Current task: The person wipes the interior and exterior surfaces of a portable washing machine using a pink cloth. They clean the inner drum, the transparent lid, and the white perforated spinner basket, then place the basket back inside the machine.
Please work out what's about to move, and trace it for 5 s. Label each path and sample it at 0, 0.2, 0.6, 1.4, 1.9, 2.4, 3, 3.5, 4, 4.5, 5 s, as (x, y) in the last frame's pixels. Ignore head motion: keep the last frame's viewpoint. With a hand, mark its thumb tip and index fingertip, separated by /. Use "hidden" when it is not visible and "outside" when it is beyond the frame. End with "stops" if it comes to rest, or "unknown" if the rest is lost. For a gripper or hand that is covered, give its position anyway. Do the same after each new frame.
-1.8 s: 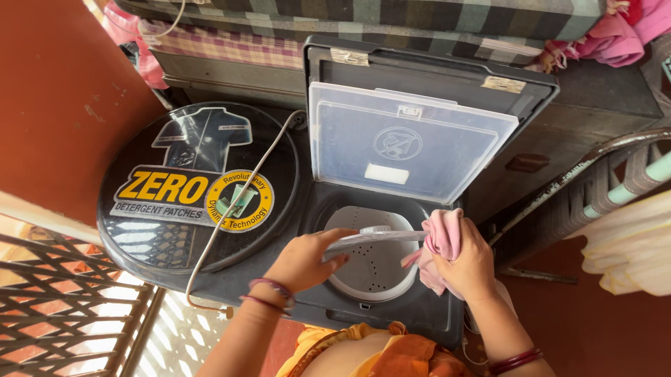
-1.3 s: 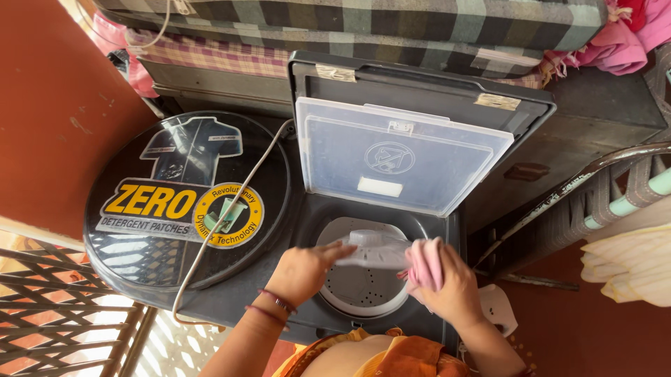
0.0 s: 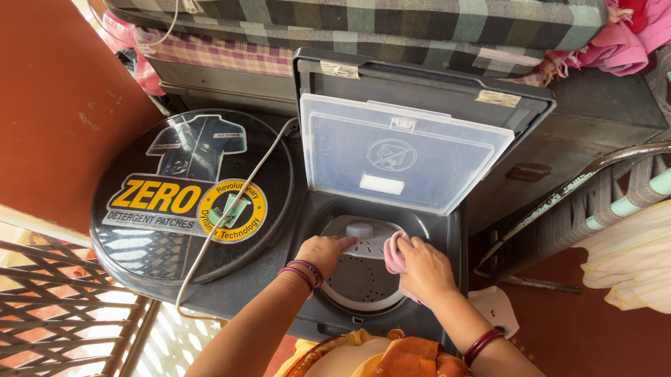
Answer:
pink cloth: (395, 256) (384, 263) (411, 261) (425, 259) (425, 267) (419, 265) (376, 171) (376, 197) (343, 169) (445, 175) (404, 173)
round perforated spinner cover: (364, 241) (360, 247) (359, 255) (368, 280) stops
left hand: (329, 257)/(354, 235) (328, 276)/(356, 246) (327, 312)/(367, 260) (361, 265)/(372, 242) (378, 161)/(388, 106) (415, 294)/(405, 236) (368, 165)/(353, 153) (377, 193)/(356, 185) (347, 170)/(316, 159) (423, 168)/(398, 150) (407, 171)/(384, 158)
right hand: (407, 270)/(401, 247) (401, 276)/(391, 261) (396, 260)/(404, 247) (417, 250)/(425, 236) (424, 254)/(432, 232) (433, 245)/(421, 227) (415, 276)/(416, 274) (414, 275)/(414, 271) stops

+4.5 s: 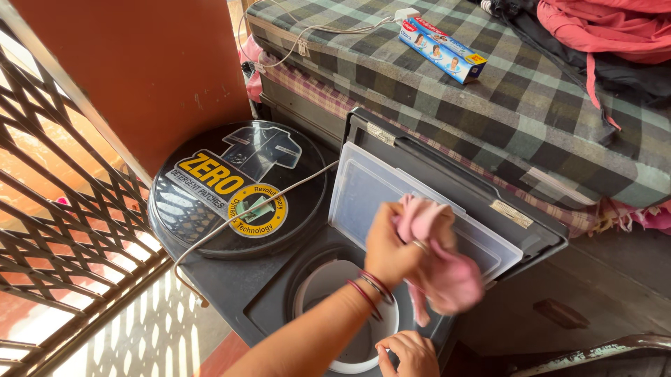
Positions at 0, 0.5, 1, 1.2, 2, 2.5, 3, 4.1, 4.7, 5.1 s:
pink cloth: (438, 257) (407, 240) (438, 254) (418, 248) (367, 202) (363, 228) (356, 245) (384, 259) (438, 220) (350, 254)
left hand: (420, 241)/(406, 216) (410, 239)/(395, 219) (430, 247)/(417, 228) (412, 243)/(397, 228) (356, 198)/(345, 184) (353, 216)/(352, 210) (354, 241)/(347, 227) (282, 285)/(288, 234) (278, 282)/(282, 237) (278, 281)/(279, 243)
right hand: (382, 351)/(380, 345) (382, 350)/(383, 343) (385, 351)/(385, 345) (384, 352)/(383, 347) (384, 350)/(382, 345) (384, 349)/(382, 343) (384, 346)/(383, 340) (373, 270)/(372, 240) (416, 238)/(424, 216) (359, 271)/(358, 265)

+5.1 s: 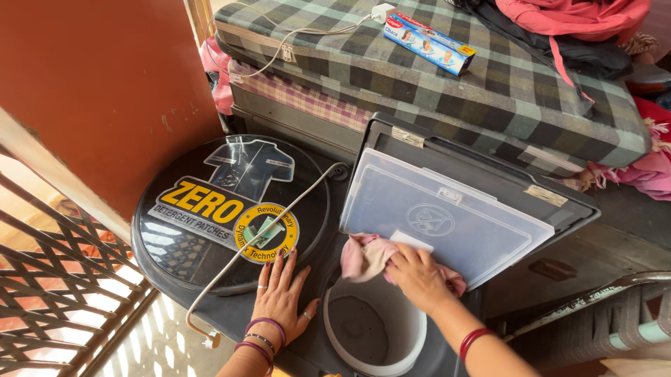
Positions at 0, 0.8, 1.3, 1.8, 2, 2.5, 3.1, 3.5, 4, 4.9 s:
pink cloth: (377, 258) (366, 246) (438, 212) (452, 240) (471, 228) (431, 248) (364, 248) (484, 221) (478, 238) (449, 374)
transparent hinged inner lid: (435, 219) (435, 219) (435, 219) (435, 219) (435, 219) (435, 219) (435, 219) (435, 219) (435, 219) (383, 301)
left hand: (316, 302)/(307, 263) (314, 303)/(305, 263) (314, 301)/(305, 261) (314, 301)/(306, 263) (313, 302)/(305, 263) (314, 302)/(306, 264) (313, 302)/(305, 265) (315, 301)/(307, 264) (315, 302)/(306, 260) (289, 280)/(317, 293)
right hand: (391, 273)/(388, 266) (404, 292)/(379, 255) (449, 245)/(458, 225) (466, 264)/(474, 242) (470, 251)/(484, 230) (432, 275)/(442, 248) (396, 270)/(383, 256) (474, 238)/(501, 214) (484, 252)/(518, 214) outside/(475, 349)

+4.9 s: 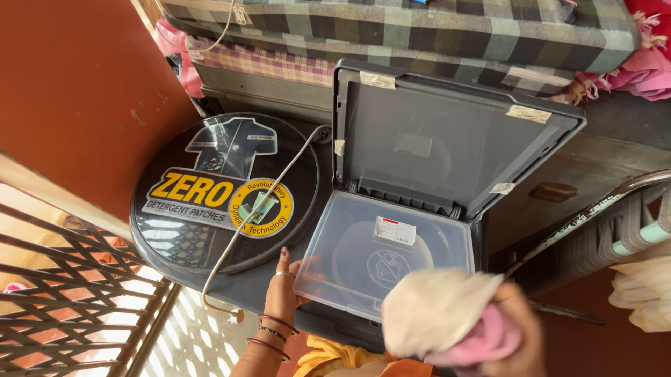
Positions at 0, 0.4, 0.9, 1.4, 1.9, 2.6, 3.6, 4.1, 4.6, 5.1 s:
pink cloth: (449, 316) (435, 278) (403, 261) (356, 284) (362, 212) (389, 283) (372, 273) (419, 234) (338, 269) (344, 260)
left hand: (287, 253)/(318, 261) (315, 279)/(302, 290) (325, 274)/(300, 292) (321, 280)/(304, 286) (314, 271)/(299, 288) (313, 269)/(299, 286) (314, 267)/(297, 282) (310, 267)/(295, 281) stops
right hand: (461, 336)/(473, 288) (447, 299)/(454, 264) (413, 290)/(406, 262) (363, 328)/(346, 300) (371, 238)/(364, 215) (395, 317)/(378, 296) (368, 316)/(365, 288) (406, 269)/(418, 243) (335, 308)/(329, 275) (335, 298)/(331, 264)

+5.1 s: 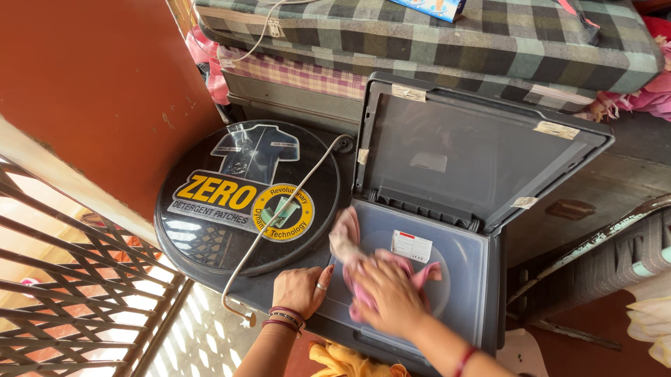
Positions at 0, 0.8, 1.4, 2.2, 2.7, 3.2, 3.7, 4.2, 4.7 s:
pink cloth: (367, 264) (451, 249) (410, 287) (366, 243) (423, 278) (399, 226) (410, 234) (414, 287) (362, 231)
right hand: (358, 302)/(354, 268) (441, 274)/(452, 239) (421, 317)/(406, 292) (356, 288)/(349, 244) (431, 294)/(418, 261) (393, 248)/(392, 212) (409, 271)/(407, 234) (396, 317)/(398, 313) (357, 248)/(360, 226)

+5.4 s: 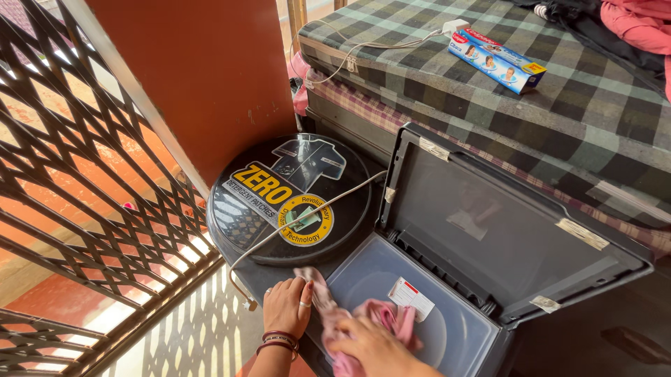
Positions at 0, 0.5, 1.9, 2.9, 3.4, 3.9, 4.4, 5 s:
pink cloth: (362, 319) (426, 354) (434, 333) (363, 264) (356, 312) (367, 316) (372, 258) (404, 320)
left hand: (309, 283)/(304, 291) (308, 282)/(302, 293) (307, 281)/(301, 292) (303, 283)/(301, 290) (314, 299)/(306, 277) (317, 308)/(312, 285) (304, 305)/(310, 284) (310, 302)/(314, 282)
right hand: (342, 367)/(339, 347) (394, 370)/(401, 365) (427, 374)/(431, 346) (352, 268)/(362, 259) (333, 345)/(328, 329) (335, 337)/(333, 321) (380, 281)/(373, 256) (389, 331)/(408, 319)

